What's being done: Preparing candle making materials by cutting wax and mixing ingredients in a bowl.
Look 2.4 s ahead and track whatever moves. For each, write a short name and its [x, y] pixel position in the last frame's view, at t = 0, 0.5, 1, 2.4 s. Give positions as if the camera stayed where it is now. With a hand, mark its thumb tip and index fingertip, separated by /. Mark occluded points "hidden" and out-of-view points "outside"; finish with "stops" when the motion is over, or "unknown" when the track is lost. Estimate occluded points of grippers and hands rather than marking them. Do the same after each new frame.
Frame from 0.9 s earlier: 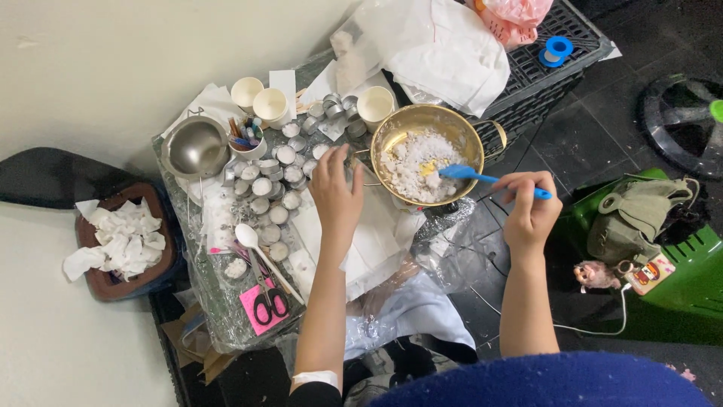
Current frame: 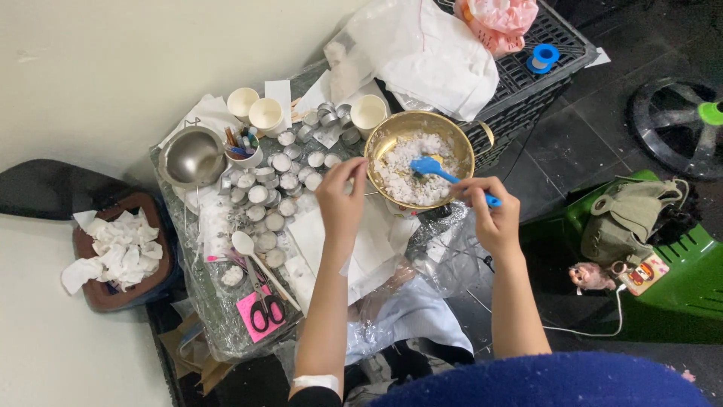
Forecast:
blue spatula: [451, 179] [464, 184] [472, 187] [471, 171]
left hand: [362, 165]/[363, 159] [406, 160]/[405, 161] [353, 183]/[346, 165] [369, 204]/[368, 191]
right hand: [476, 186]/[468, 192] [494, 189]/[482, 193] [503, 181]/[486, 192] [491, 171]/[492, 173]

